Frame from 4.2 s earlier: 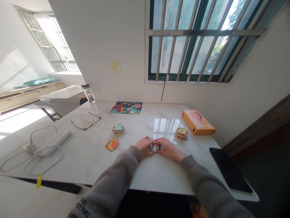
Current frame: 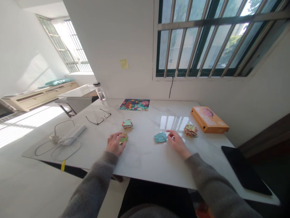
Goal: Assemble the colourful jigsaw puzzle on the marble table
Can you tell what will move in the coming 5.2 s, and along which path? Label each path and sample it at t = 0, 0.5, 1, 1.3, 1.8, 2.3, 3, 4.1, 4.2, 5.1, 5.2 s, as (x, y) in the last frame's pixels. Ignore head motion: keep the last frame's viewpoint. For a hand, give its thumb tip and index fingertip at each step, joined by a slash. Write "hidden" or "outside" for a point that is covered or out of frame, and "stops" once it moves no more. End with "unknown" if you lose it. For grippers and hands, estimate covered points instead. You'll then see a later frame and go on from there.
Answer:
mint green puzzle piece: hidden hidden hidden hidden hidden (164, 138) (163, 139) (165, 136) (167, 135) (168, 149) (168, 149)
left hand: (124, 141)/(125, 138) (161, 140)/(160, 130) (161, 142)/(162, 133) (161, 139)/(161, 132) (165, 144)/(163, 138) (160, 138)/(161, 134) (163, 146)/(163, 134) (163, 141)/(163, 134) (162, 140)/(163, 134) (162, 142)/(165, 139) (162, 143)/(164, 140)
right hand: (168, 136)/(166, 132) (168, 138)/(165, 134) (166, 139)/(163, 131) (164, 139)/(164, 136) (167, 135)/(164, 134) (168, 137)/(166, 134) (165, 144)/(163, 136) (168, 135)/(166, 130) (169, 134)/(167, 132) (171, 143)/(169, 140) (171, 145)/(172, 143)

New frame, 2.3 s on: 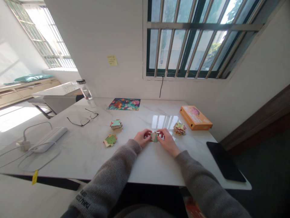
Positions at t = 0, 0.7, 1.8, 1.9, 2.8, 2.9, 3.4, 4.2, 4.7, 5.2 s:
mint green puzzle piece: (155, 137) (154, 138) (156, 135) (157, 134) (158, 148) (158, 148) (157, 150) (158, 148) (158, 145) (160, 130)
left hand: (151, 137)/(152, 133) (154, 146)/(154, 133) (154, 140)/(153, 133) (153, 139)/(154, 133) (153, 142)/(155, 138) (153, 143)/(155, 139) (152, 144)/(155, 140) (156, 154)/(158, 144) (154, 150)/(156, 144) (153, 144)/(153, 134)
right hand: (158, 136)/(156, 133) (155, 143)/(153, 135) (158, 133)/(156, 129) (159, 133)/(157, 131) (161, 141)/(159, 139) (162, 143)/(162, 142) (162, 147)/(160, 145) (160, 154)/(161, 146) (160, 151)/(158, 143) (163, 132)/(160, 129)

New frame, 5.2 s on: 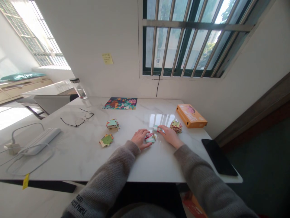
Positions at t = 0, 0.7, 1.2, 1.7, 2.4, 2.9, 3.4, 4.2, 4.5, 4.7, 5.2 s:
mint and pink puzzle piece: (150, 138) (150, 138) (151, 137) (150, 134) (153, 130) (150, 131) (138, 128) (136, 125) stops
left hand: (150, 143)/(150, 133) (149, 144)/(149, 133) (148, 142)/(150, 136) (148, 138)/(148, 132) (149, 138)/(151, 132) (148, 138)/(150, 134) (136, 130)/(138, 127) (136, 128)/(138, 125) (148, 143)/(148, 136) stops
right hand: (160, 131)/(157, 128) (162, 128)/(157, 124) (157, 131)/(152, 129) (153, 131)/(151, 127) (153, 134)/(151, 124) (154, 131)/(154, 131) (155, 132)/(153, 131) (152, 140)/(150, 135) (153, 142)/(150, 137) (153, 142)/(151, 136) (154, 133)/(151, 128)

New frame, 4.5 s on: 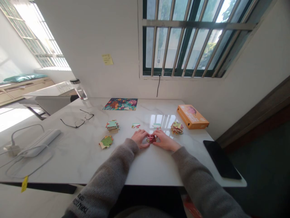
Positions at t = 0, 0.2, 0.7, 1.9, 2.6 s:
small stack of puzzle pieces: (152, 140) (151, 139) (152, 140) (152, 139) (157, 142)
pink puzzle piece: (152, 138) (151, 138) (153, 137) (139, 138) (137, 141)
left hand: (148, 144)/(149, 138) (148, 144)/(149, 138) (149, 143)/(151, 138) (135, 141)/(136, 137) (132, 145)/(136, 141)
right hand: (153, 143)/(150, 138) (153, 143)/(151, 137) (154, 134)/(152, 129) (155, 136)/(152, 134) (159, 144)/(156, 142)

